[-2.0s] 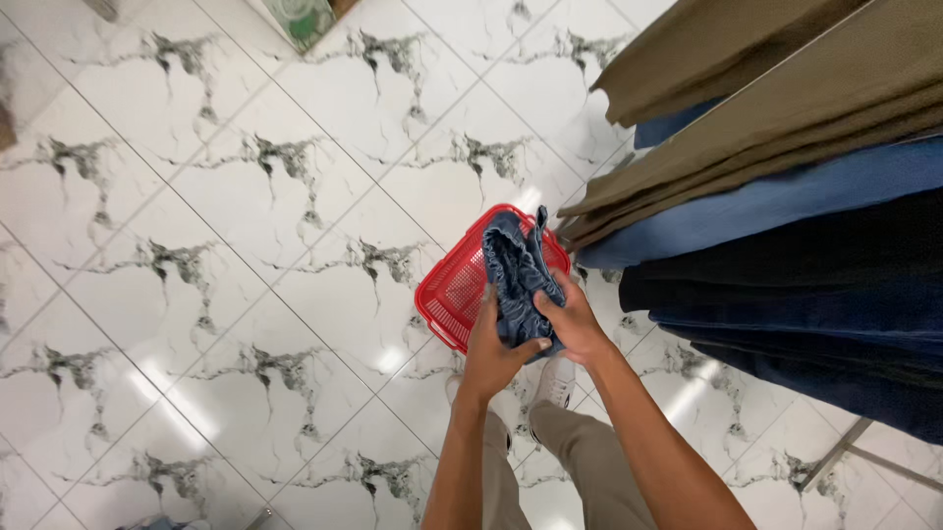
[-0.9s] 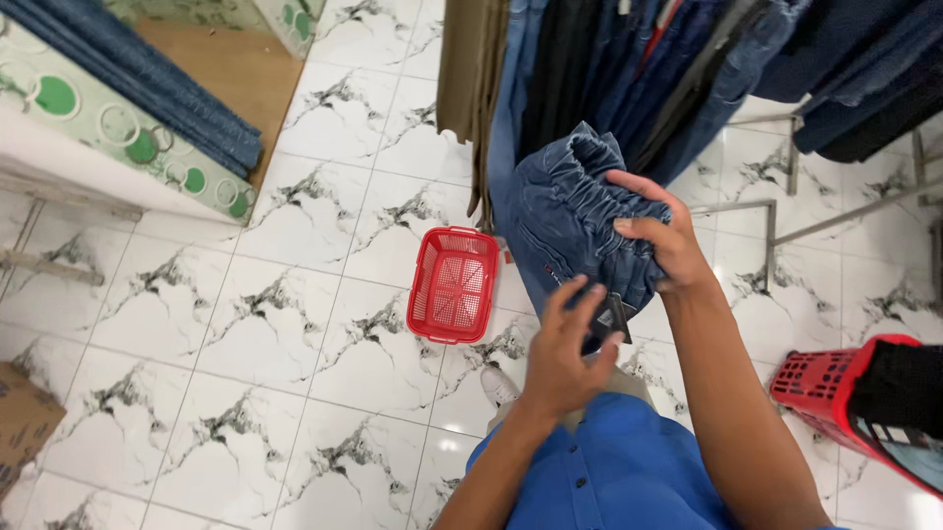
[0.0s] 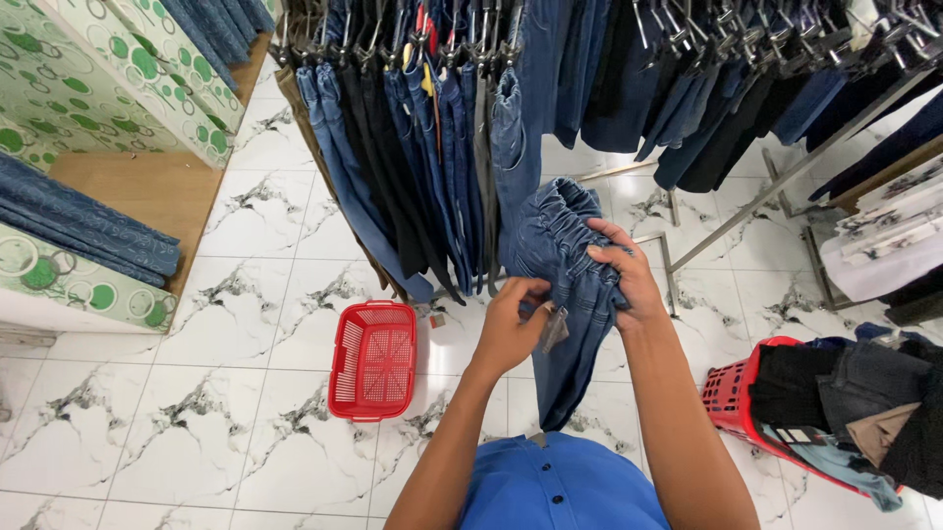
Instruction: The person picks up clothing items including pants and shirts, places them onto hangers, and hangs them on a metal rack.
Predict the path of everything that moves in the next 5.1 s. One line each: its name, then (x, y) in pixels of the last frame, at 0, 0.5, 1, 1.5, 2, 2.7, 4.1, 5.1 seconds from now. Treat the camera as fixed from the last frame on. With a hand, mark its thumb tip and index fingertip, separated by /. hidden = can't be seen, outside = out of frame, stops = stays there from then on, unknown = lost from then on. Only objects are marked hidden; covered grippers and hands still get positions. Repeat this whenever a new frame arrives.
blue elastic-waist jeans: (567, 280) (610, 239) (582, 210) (595, 152) (606, 160) (620, 169) (552, 170) (567, 135)
blue elastic-waist jeans with red label: (519, 125) (519, 125) (519, 125) (519, 125) (519, 125) (519, 125) (519, 125) (544, 49)
left hand: (548, 303)/(548, 284) (627, 276)/(577, 232) (516, 187)/(507, 167) (509, 159)/(505, 141) (504, 143)/(504, 111) (528, 190)/(521, 172) (559, 155)/(544, 154) (569, 114)/(542, 107)
right hand: (595, 254)/(591, 222) (605, 228)/(615, 196) (660, 178)/(669, 158) (705, 90)/(709, 86) (709, 101)/(706, 81) (691, 85)/(682, 82) (546, 78)/(540, 49) (543, 72)/(562, 59)

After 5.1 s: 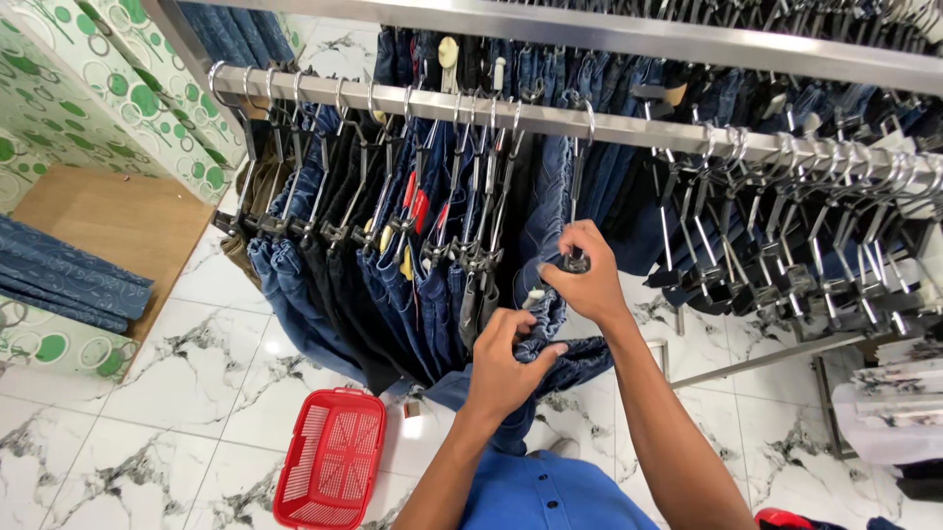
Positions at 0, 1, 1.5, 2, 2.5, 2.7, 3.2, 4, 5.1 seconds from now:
blue elastic-waist jeans: (560, 368) (545, 466) outside outside outside outside outside outside outside
blue elastic-waist jeans with red label: (548, 236) (549, 335) (642, 466) outside (624, 485) (586, 439) outside (568, 506) (548, 508)
metal hanger with black clips: (578, 199) (576, 321) (684, 529) outside outside outside outside outside outside
left hand: (566, 343)/(534, 323) (531, 434)/(546, 407) outside outside outside outside outside/(564, 509) outside/(552, 519) outside
right hand: (543, 267)/(567, 261) (557, 383)/(557, 368) outside outside (669, 502)/(689, 481) (632, 469)/(650, 437) (590, 529)/(573, 510) outside/(607, 504) outside/(576, 520)

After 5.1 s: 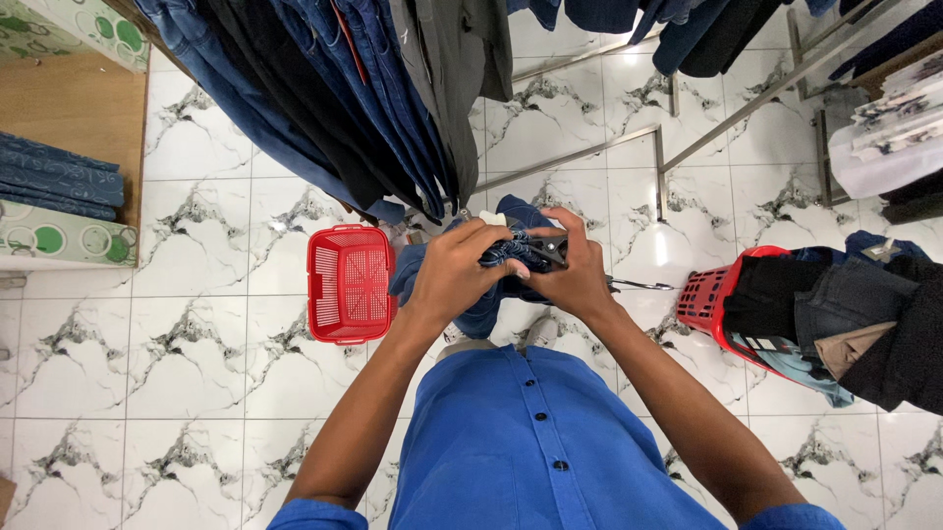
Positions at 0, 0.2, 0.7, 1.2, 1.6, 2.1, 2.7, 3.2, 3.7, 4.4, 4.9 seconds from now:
blue elastic-waist jeans: (483, 306) (478, 308) (501, 304) (517, 300) (494, 309) (484, 307) (500, 308) (494, 309) (498, 309) (498, 314) (517, 320)
blue elastic-waist jeans with red label: (523, 221) (513, 223) (564, 234) (564, 219) (529, 235) (557, 226) (538, 226) (534, 227) (562, 226) (527, 225) (604, 297)
metal hanger with black clips: (589, 269) (586, 268) (596, 268) (603, 265) (592, 273) (600, 258) (590, 260) (594, 261) (606, 258) (587, 277) (618, 251)
left hand: (529, 261)/(516, 232) (517, 269)/(502, 230) (483, 296)/(490, 258) (523, 279)/(521, 248) (520, 277)/(511, 257) (494, 274)/(488, 253) (504, 268)/(499, 248) (504, 272)/(499, 251) (502, 274)/(505, 254) (507, 277)/(513, 256) (522, 281)/(521, 223)
right hand: (517, 266)/(545, 210) (518, 265)/(534, 228) (520, 284)/(519, 252) (539, 279)/(549, 245) (542, 281)/(544, 246) (513, 273)/(512, 244) (535, 266)/(531, 227) (535, 254)/(532, 240) (526, 265)/(530, 248) (531, 274)/(517, 238) (533, 289)/(550, 263)

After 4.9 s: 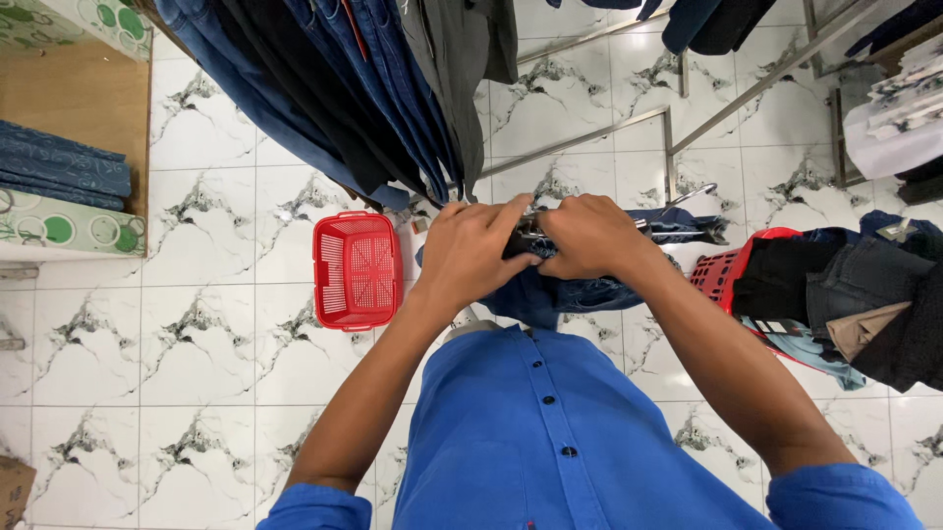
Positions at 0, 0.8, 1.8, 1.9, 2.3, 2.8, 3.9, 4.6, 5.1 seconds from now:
blue elastic-waist jeans: (523, 297) (531, 291) (445, 278) (445, 278) (445, 278) (445, 278) (455, 287) (496, 275) (554, 253)
blue elastic-waist jeans with red label: (611, 280) (604, 226) (518, 252) (518, 252) (518, 252) (518, 252) (515, 259) (527, 239) (628, 291)
metal hanger with black clips: (626, 227) (594, 245) (542, 263) (544, 270) (545, 294) (504, 280) (559, 274) (573, 244) (645, 210)
left hand: (528, 258)/(527, 198) (546, 256)/(534, 239) (490, 263)/(479, 252) (500, 266)/(491, 255) (498, 290)/(484, 275) (495, 334)/(494, 328) (476, 312)/(481, 299) (490, 301)/(497, 305) (568, 283)/(559, 276)
right hand: (539, 267)/(556, 241) (554, 243)/(558, 242) (551, 271)/(557, 245) (549, 290)/(563, 255) (547, 302)/(553, 306) (494, 308)/(516, 280) (551, 296)/(552, 288) (566, 276)/(572, 270) (609, 276)/(606, 251)

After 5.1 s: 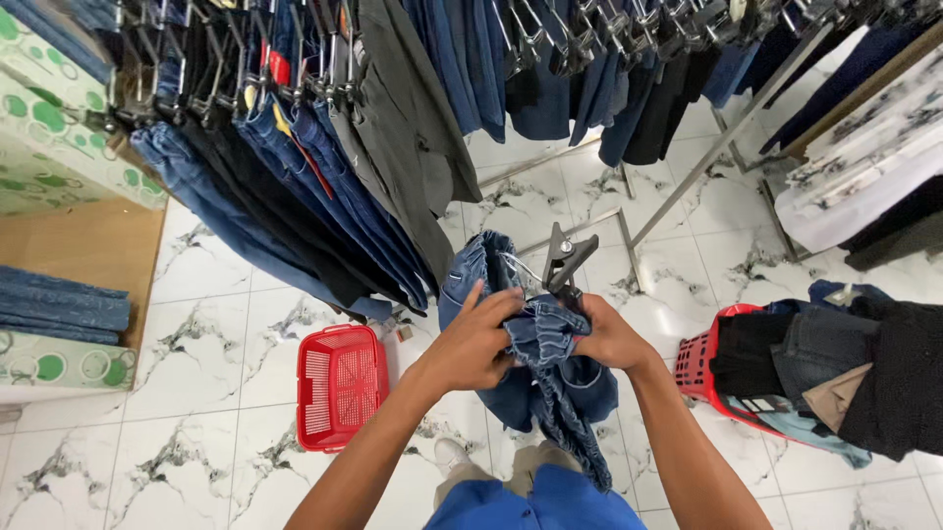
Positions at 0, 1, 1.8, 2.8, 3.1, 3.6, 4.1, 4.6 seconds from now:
blue elastic-waist jeans: (494, 331) (502, 309) (458, 255) (524, 236) (507, 257) (485, 277) (492, 266) (509, 235)
blue elastic-waist jeans with red label: (567, 361) (555, 270) (544, 201) (543, 199) (535, 218) (508, 246) (507, 229) (518, 197)
metal hanger with black clips: (567, 287) (605, 180) (669, 132) (580, 195) (540, 202) (538, 255) (566, 198) (600, 167)
left hand: (514, 359)/(505, 354) (497, 288)/(501, 268) (444, 251)/(444, 244) (527, 231)/(510, 223) (519, 242)/(505, 235) (468, 272)/(448, 260) (426, 291)/(411, 269) (452, 251)/(421, 240)
right hand: (545, 348)/(543, 326) (598, 224)/(586, 217) (623, 166)/(653, 166) (565, 252)/(583, 215) (533, 258)/(551, 228) (555, 294)/(556, 266) (578, 232)/(587, 214) (603, 197)/(600, 187)

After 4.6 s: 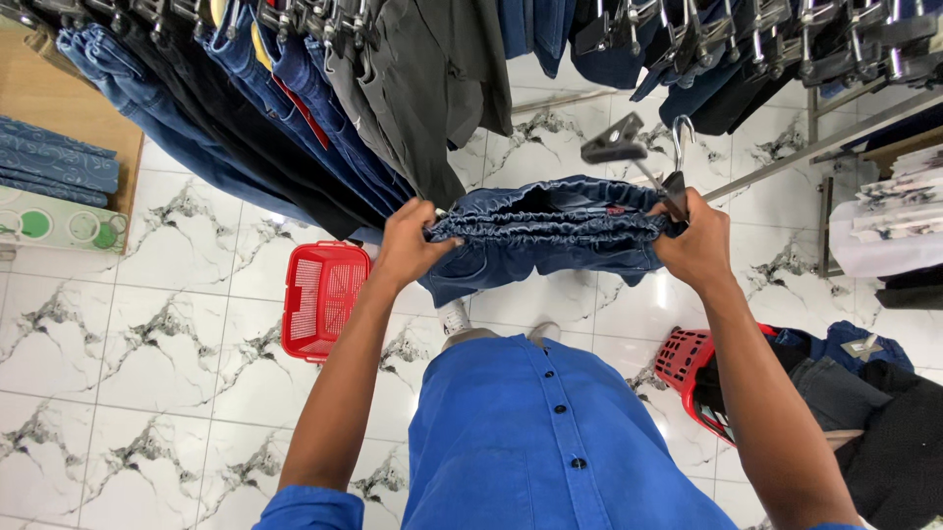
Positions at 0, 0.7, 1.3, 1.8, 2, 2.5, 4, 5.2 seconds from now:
blue elastic-waist jeans: (530, 253) (558, 259) (538, 267) (555, 273) (549, 270) (502, 299) (530, 306) (556, 278)
blue elastic-waist jeans with red label: (553, 202) (574, 208) (561, 215) (582, 222) (569, 227) (548, 274) (544, 262) (556, 234)
metal hanger with black clips: (663, 187) (690, 195) (698, 201) (682, 223) (649, 240) (609, 252) (663, 248) (641, 245)
left hand: (460, 246)/(426, 231) (467, 242)/(505, 228) (453, 242)/(447, 235) (486, 258)/(463, 259) (511, 251)/(502, 247) (514, 259)/(529, 198) (534, 271)/(518, 263) (504, 264)/(497, 242)
right hand: (654, 224)/(654, 214) (684, 215)/(693, 228) (673, 228)/(690, 229) (675, 247)/(685, 247) (645, 276)/(671, 265) (614, 260)/(613, 273) (583, 275)/(645, 224) (577, 259)/(566, 237)

